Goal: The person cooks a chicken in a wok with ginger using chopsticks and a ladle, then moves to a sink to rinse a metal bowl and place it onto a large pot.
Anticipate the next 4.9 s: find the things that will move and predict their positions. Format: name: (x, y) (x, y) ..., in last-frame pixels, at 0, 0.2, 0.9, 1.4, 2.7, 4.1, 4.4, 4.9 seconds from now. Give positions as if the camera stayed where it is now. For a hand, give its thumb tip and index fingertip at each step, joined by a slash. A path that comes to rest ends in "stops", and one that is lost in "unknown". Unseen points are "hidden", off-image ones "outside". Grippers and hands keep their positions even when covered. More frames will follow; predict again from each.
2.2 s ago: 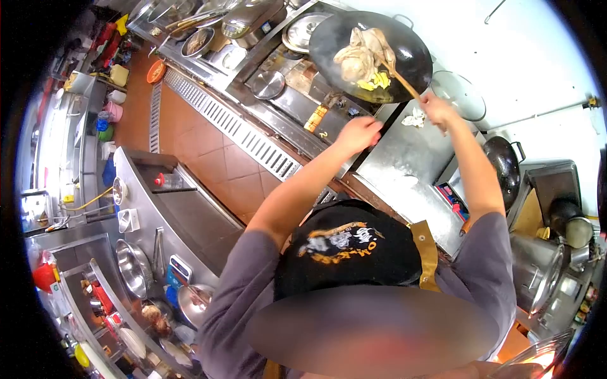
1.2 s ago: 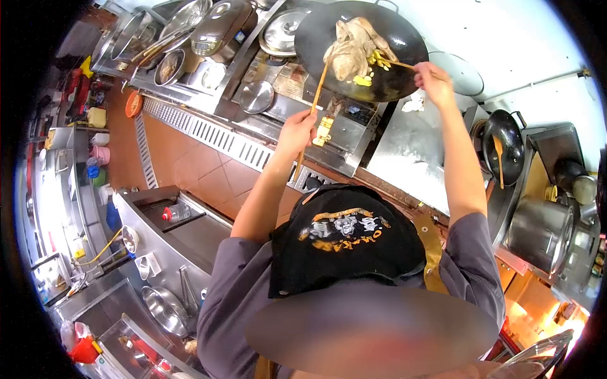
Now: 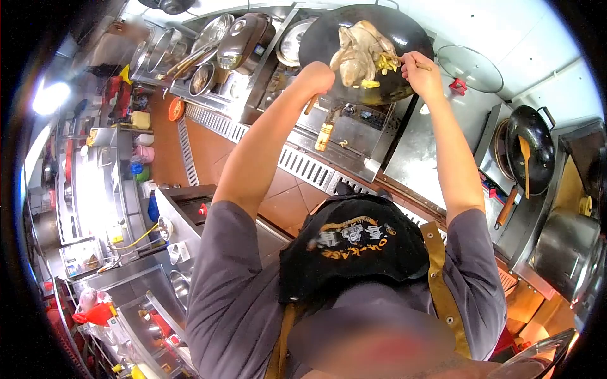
whole chicken: (360, 54) (361, 54) (358, 45) (359, 50) (352, 37) (335, 20) (344, 37) (344, 38)
long wooden chopstick: (406, 63) (404, 63) (384, 82) (387, 74) (374, 51) (361, 41) (370, 46) (372, 51)
long wooden chopstick: (314, 98) (315, 97) (380, 88) (384, 75) (371, 55) (358, 44) (369, 50) (370, 54)
left hand: (329, 82)/(327, 88) (331, 82)/(329, 86) (367, 67)/(368, 70) (309, 113)/(312, 110) (303, 150)/(305, 150) (339, 141)/(334, 143) unknown
right hand: (406, 56)/(402, 61) (405, 57)/(401, 61) (371, 70)/(364, 74) (382, 80)/(388, 76) (374, 66)/(386, 66) (366, 56)/(376, 61) (376, 59)/(389, 61) (373, 60)/(387, 62)

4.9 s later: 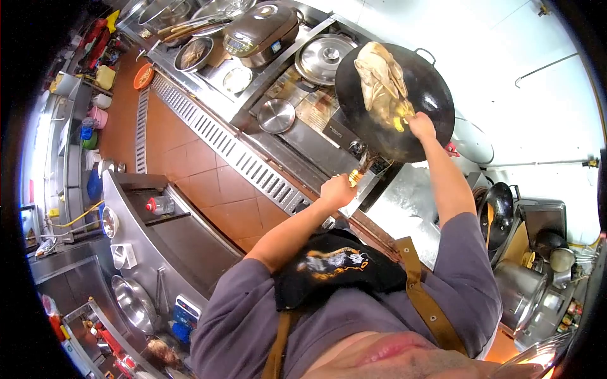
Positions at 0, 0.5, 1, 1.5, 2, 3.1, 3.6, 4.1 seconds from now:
whole chicken: (380, 78) (378, 79) (371, 110) (378, 106) (386, 105) (383, 106) (386, 102) (381, 100)
long wooden chopstick: (408, 106) (410, 105) (425, 117) (417, 107) (420, 96) (416, 109) (425, 114) (419, 109)
long wooden chopstick: (405, 108) (407, 108) (424, 125) (417, 111) hidden (415, 113) (423, 117) (417, 114)
left hand: (357, 187)/(345, 184) (359, 188)/(347, 185) (364, 190)/(350, 187) (351, 209)/(347, 205) (224, 345)/(223, 332) (237, 325)/(242, 325) (352, 194)/(342, 188) (366, 184)/(359, 183)
right hand: (407, 116)/(415, 121) (412, 120)/(421, 125) (433, 128)/(440, 124) (439, 116)/(439, 111) (438, 99)/(439, 103) (442, 122)/(441, 121) (444, 127)/(443, 130) (431, 124)/(433, 121)

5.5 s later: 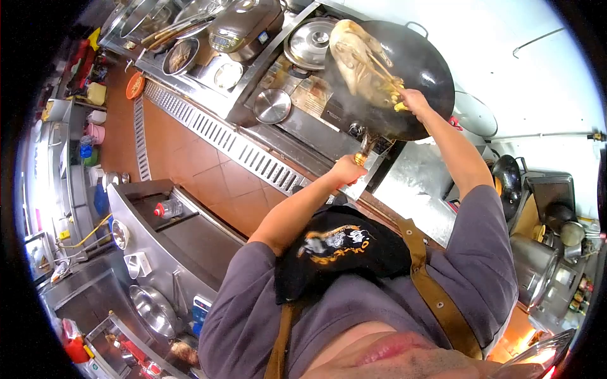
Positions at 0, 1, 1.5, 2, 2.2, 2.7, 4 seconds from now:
whole chicken: (360, 61) (361, 41) (362, 31) (376, 21) (387, 24) (431, 48) (409, 71)
long wooden chopstick: (387, 74) (390, 63) (392, 59) (407, 60) (421, 60) (466, 89) (450, 125)
long wooden chopstick: (384, 79) (386, 66) (388, 62) (404, 63) (417, 62) (463, 91) (455, 127)
large black wok: (390, 81) (389, 77) (389, 77) (389, 80) (390, 83) (396, 82) (399, 107)
left hand: (367, 172)/(361, 171) (341, 155)/(337, 153) (342, 156)/(338, 153) (343, 157)/(338, 153) (350, 161)/(344, 160) (373, 168)/(367, 168) (260, 345)/(260, 336)
right hand: (397, 87)/(400, 99) (401, 83)/(401, 93) (404, 79)/(402, 90) (413, 76)/(411, 87) (426, 76)/(423, 88) (471, 110)/(466, 123) (455, 131)/(448, 138)

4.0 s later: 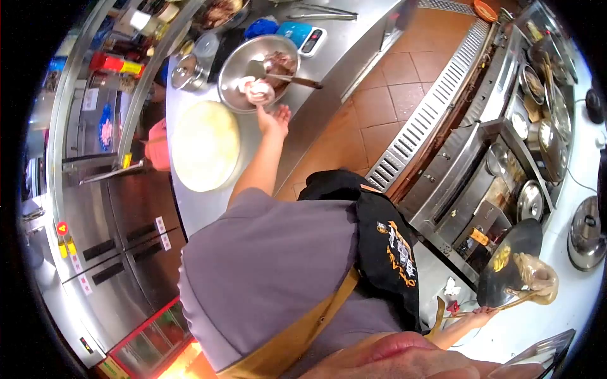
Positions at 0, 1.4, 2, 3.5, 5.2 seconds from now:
whole chicken: (537, 278) (508, 298) (483, 337) (451, 311) (454, 293)
long wooden chopstick: (503, 306) (488, 326) (467, 343) (414, 308) (504, 289)
long wooden chopstick: (501, 310) (488, 323) (468, 341) (416, 304) (503, 287)
steel bowl with raw meat: (259, 74) (428, 267) (436, 287) stops
left hand: (261, 106)/(273, 107) (407, 255)/(407, 254) (421, 274)/(420, 271) (421, 275)/(422, 274) (338, 145)/(337, 143)
right hand: (499, 310)/(492, 306) (484, 328)/(477, 325) (463, 344)/(458, 339) (411, 306)/(407, 302) (504, 295)/(503, 294)

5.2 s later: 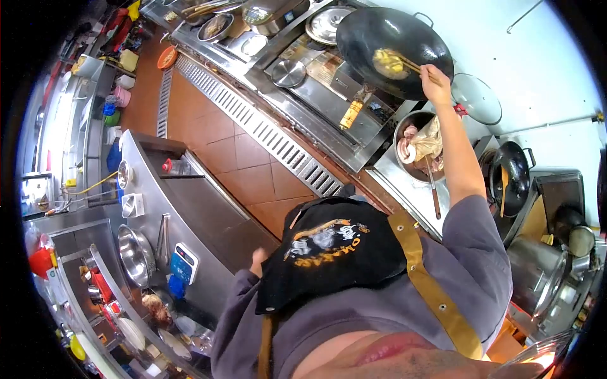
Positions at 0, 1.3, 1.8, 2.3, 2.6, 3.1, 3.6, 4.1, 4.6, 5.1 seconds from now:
long wooden chopstick: (417, 68) (431, 79) (436, 64) (451, 74) (419, 75) (412, 51) (409, 64) (417, 52) (409, 50) (427, 67)
long wooden chopstick: (415, 71) (427, 84) (435, 67) (449, 78) (417, 79) (410, 55) (407, 67) (417, 56) (409, 54) (426, 71)
yellow ginger slices: (390, 63) (390, 61) (387, 59) (395, 64) (380, 59) (389, 56) (392, 59) (398, 63) (394, 64) (378, 59)
left hand: (270, 247)/(269, 246) (245, 206)/(247, 209) (258, 195)/(261, 196) (272, 223)/(271, 226) (251, 196)/(251, 199) (253, 210)/(254, 213) (252, 204)/(255, 207) (251, 206)/(255, 208) stops
right hand: (425, 68)/(425, 68) (437, 82)/(435, 82) (434, 58)/(430, 62) (460, 71)/(455, 76) (421, 72)/(419, 76) (417, 46)/(418, 51) (418, 58)/(418, 63) (419, 41)/(421, 50) (417, 42)/(420, 48) (435, 61)/(435, 69)

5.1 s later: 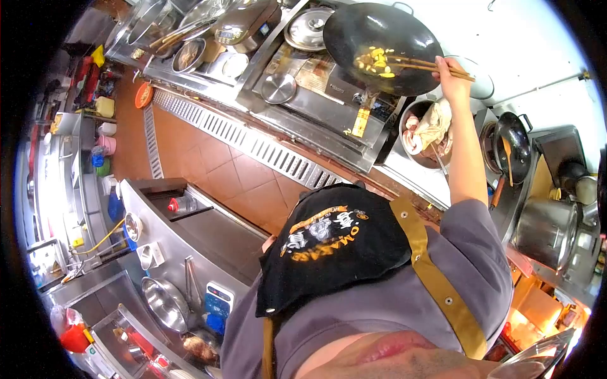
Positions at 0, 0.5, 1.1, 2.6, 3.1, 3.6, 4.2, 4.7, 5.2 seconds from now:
long wooden chopstick: (429, 64) (439, 69) (428, 57) (403, 49) (416, 65) (426, 70) (408, 79) (426, 80) hidden
long wooden chopstick: (428, 69) (439, 73) (427, 61) (403, 53) (414, 69) (425, 75) (407, 82) hidden hidden
left hand: (272, 233)/(276, 234) (272, 227)/(275, 229) (276, 232)/(279, 235) (271, 232)/(274, 236) (268, 230)/(271, 235) (272, 222)/(275, 225) (250, 219)/(251, 218) (326, 272)/(330, 272) (314, 319)/(317, 312)
right hand: (436, 58)/(435, 65) (445, 67)/(442, 70) (434, 55)/(434, 59) (408, 40)/(408, 45) (419, 59)/(417, 65) (437, 71)/(433, 75) (431, 94)/(429, 87) (453, 86)/(451, 85) (284, 293)/(277, 289)

